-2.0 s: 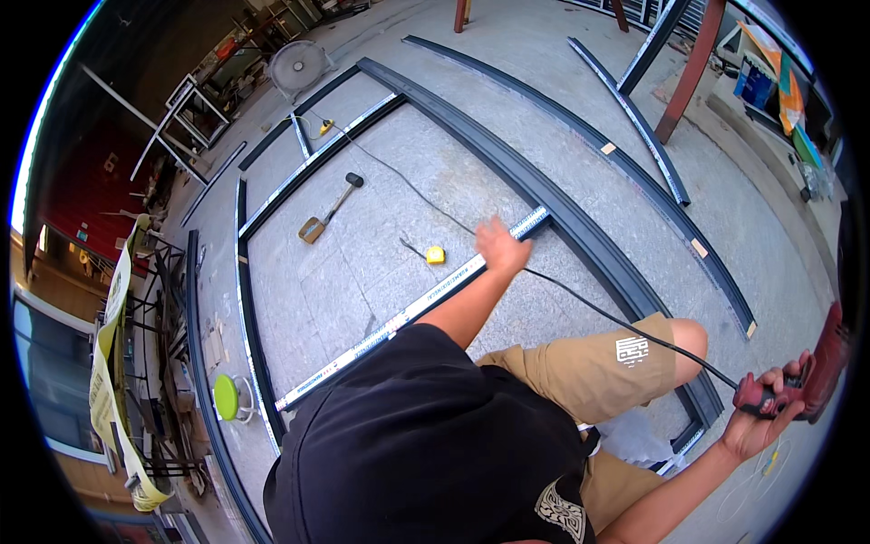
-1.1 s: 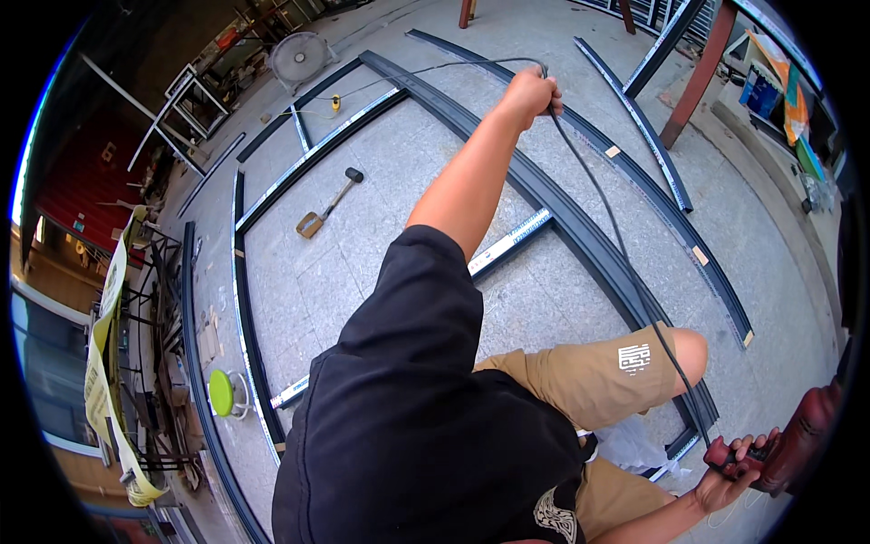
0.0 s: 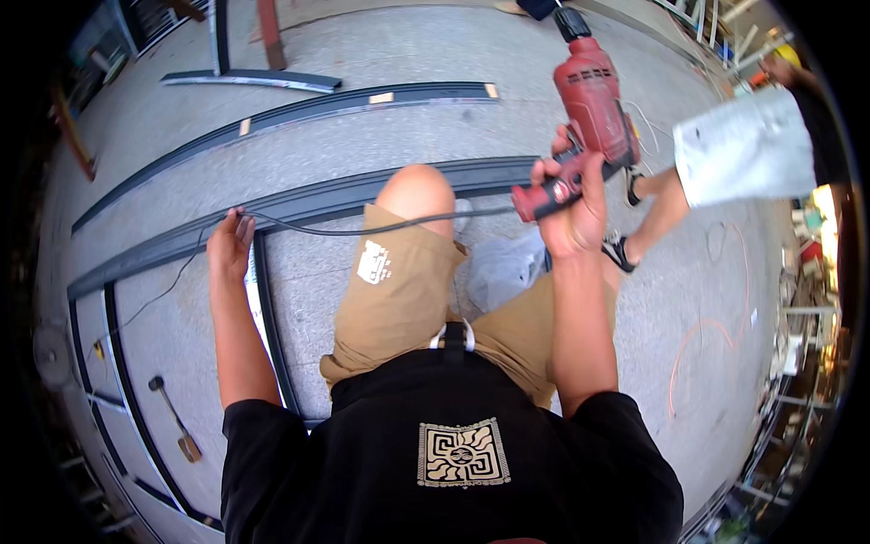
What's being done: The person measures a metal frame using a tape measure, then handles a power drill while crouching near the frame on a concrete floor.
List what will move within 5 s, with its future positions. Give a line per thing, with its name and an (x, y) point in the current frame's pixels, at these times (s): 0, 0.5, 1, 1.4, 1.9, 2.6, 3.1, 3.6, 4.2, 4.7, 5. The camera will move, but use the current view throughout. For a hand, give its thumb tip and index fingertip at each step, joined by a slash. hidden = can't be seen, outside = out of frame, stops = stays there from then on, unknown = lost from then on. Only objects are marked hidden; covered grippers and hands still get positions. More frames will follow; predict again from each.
red corded power drill: (591, 116) (628, 165) (584, 190) (566, 201) (531, 202) (511, 222) (496, 241) (477, 236) (460, 222) (430, 220) (430, 220)
black drill power cord: (313, 231) (281, 178) (231, 244) (212, 284) (197, 279) stops
left hand: (231, 209)/(236, 206) (243, 179)/(252, 173) (259, 203)/(266, 199) (290, 219)/(297, 218) (287, 195)/(292, 194) (344, 144)/(347, 139) (359, 142)/(361, 135) (364, 145)/(365, 140) (356, 149)/(360, 145) (382, 155)/(382, 150) (341, 240)/(337, 246)
right hand: (603, 154)/(575, 127) (603, 165)/(589, 155) (549, 184)/(538, 178) (528, 200)/(521, 197) (494, 208)/(492, 204) (473, 237)/(468, 236) (478, 256)/(470, 256) (466, 256)/(459, 260) (461, 257)/(451, 264) (471, 275)/(478, 282) (478, 194)/(479, 196)

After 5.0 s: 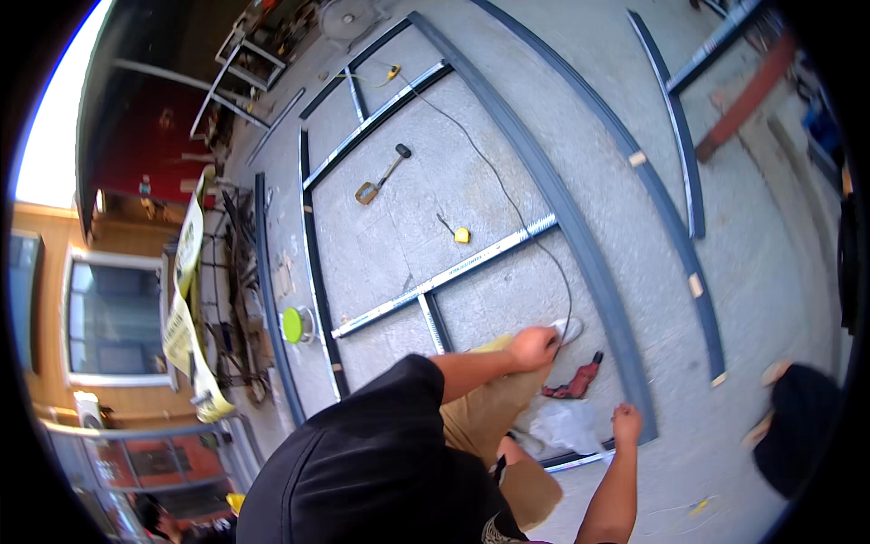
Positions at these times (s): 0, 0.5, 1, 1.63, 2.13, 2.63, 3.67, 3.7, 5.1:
left hand: (554, 343)/(552, 338) (391, 358)/(398, 362) (416, 453)/(412, 455) (333, 251)/(342, 253) (345, 204)/(352, 210) (332, 159)/(338, 162) (309, 142)/(311, 147) (311, 143)/(312, 148) (266, 91)/(268, 94)
right hand: (617, 404)/(618, 404) (658, 293)/(662, 294) (436, 167)/(444, 159) (640, 251)/(639, 250) (498, 40)/(503, 43) (424, 37)/(432, 40) (330, 24)/(333, 27) (325, 24)/(328, 26) (321, 44)/(329, 44)

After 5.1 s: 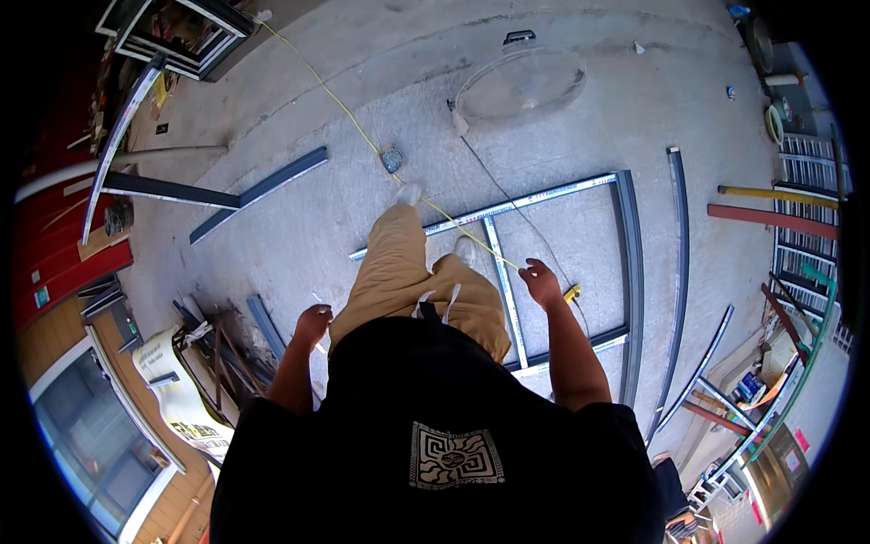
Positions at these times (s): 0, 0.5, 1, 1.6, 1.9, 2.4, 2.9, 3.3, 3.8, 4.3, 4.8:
black fan power cord: (510, 200) (510, 200) (478, 174) (422, 161) (449, 193) (424, 182) (429, 173) (457, 203) (480, 212) (486, 211) (476, 217)
left hand: (330, 311)/(333, 310) (392, 198)/(393, 199) (394, 209)/(395, 207) (396, 207)/(397, 204) (401, 212)/(403, 209) (425, 143)/(436, 147) (420, 125)/(423, 125) (458, 163)/(461, 166) (463, 169)/(453, 157) (430, 190)/(430, 185) (439, 226)/(440, 226)
right hand: (522, 270)/(528, 261) (483, 210)/(497, 204) (477, 191)/(483, 184) (438, 162)/(434, 160) (460, 210)/(460, 210) (438, 202)/(434, 198) (468, 203)/(468, 199) (479, 255)/(479, 255) (500, 260)/(496, 269) (505, 264)/(505, 268) (482, 262)/(489, 261)

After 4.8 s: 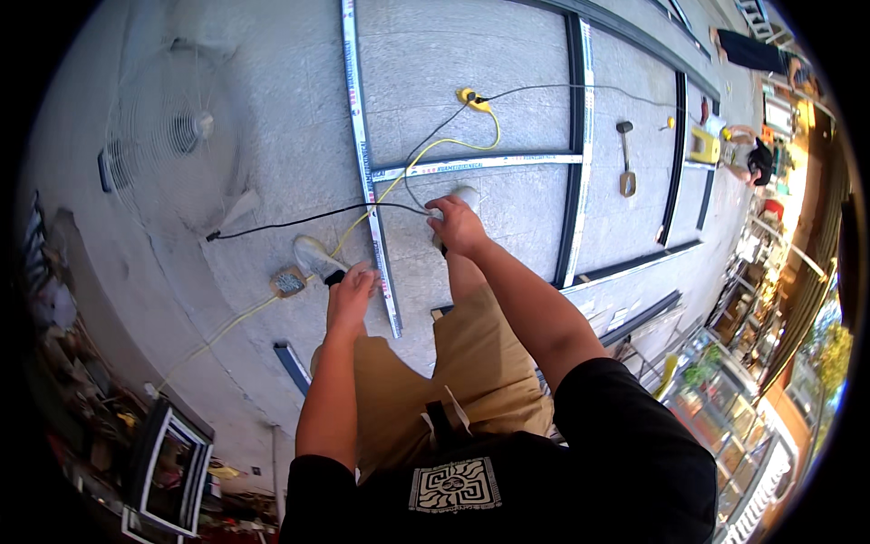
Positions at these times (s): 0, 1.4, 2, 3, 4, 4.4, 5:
left hand: (371, 271)/(371, 261) (572, 161)/(564, 158) (665, 153)/(656, 147) (719, 177)/(713, 172) (766, 216)/(756, 207) (775, 177)/(765, 176) (776, 170)/(769, 170)
right hand: (433, 218)/(433, 204) (619, 349)/(611, 348) (633, 319)/(622, 317) (701, 295)/(696, 293) (762, 246)/(757, 243) (773, 230)/(767, 229) (773, 207)/(768, 205)

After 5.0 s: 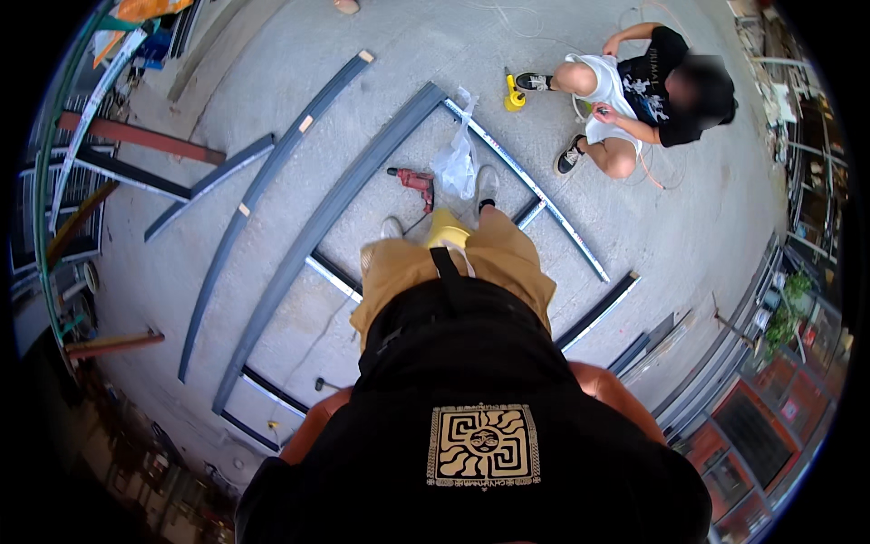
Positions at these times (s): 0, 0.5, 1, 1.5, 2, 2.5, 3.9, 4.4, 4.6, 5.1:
red corded power drill: (417, 182) (417, 182) (417, 182) (417, 182) (410, 180) (434, 174) (428, 145) (432, 124) (437, 110) (487, 74)
black drill power cord: (333, 320) (333, 320) (333, 320) (333, 320) (333, 320) (333, 320) (333, 320) (333, 320) (333, 320) (326, 256)
left hand: (373, 408)/(383, 396) (406, 390)/(405, 385) (408, 296)/(405, 293) (373, 216)/(370, 215) (368, 203)/(364, 198) (386, 202)/(381, 204) (348, 278)/(340, 277) (354, 288)/(350, 287) (358, 289)/(353, 287) (364, 276)/(358, 273)
right hand: (552, 373)/(544, 364) (590, 292)/(586, 286) (531, 262)/(526, 262) (465, 200)/(465, 200) (412, 194)/(412, 173) (431, 181)/(433, 162) (426, 155)/(437, 134) (422, 133)/(442, 114) (421, 115)/(444, 101) (465, 70)/(479, 64)

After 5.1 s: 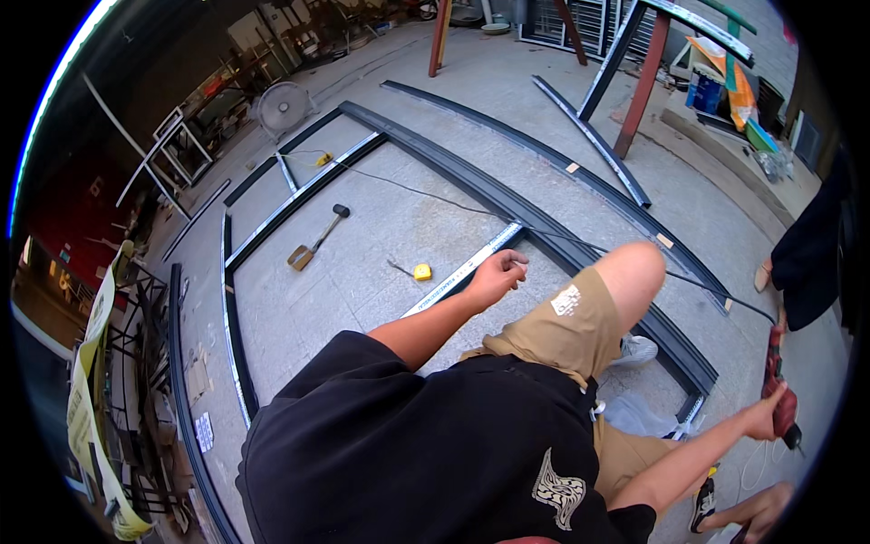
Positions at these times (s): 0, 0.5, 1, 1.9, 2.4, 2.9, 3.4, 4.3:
red corded power drill: (780, 401) (755, 405) (728, 378) (715, 331) (773, 368) (796, 402) (741, 433) (744, 459)
black drill power cord: (537, 231) (712, 271) (548, 191) (693, 287) (730, 321) (642, 342) (605, 407) (628, 377)
left hand: (524, 267)/(525, 261) (611, 261)/(612, 258) (732, 362)/(737, 337) (751, 288)/(749, 330) (710, 323)/(707, 317) (647, 315)/(652, 321) (591, 379)/(592, 390) (633, 334)/(638, 340)
right hand: (784, 373)/(783, 391) (758, 388)/(764, 409) (726, 366)/(752, 378) (691, 333)/(703, 335) (762, 350)/(768, 346) (785, 397)/(787, 391) (735, 432)/(731, 427) (737, 455)/(734, 453)

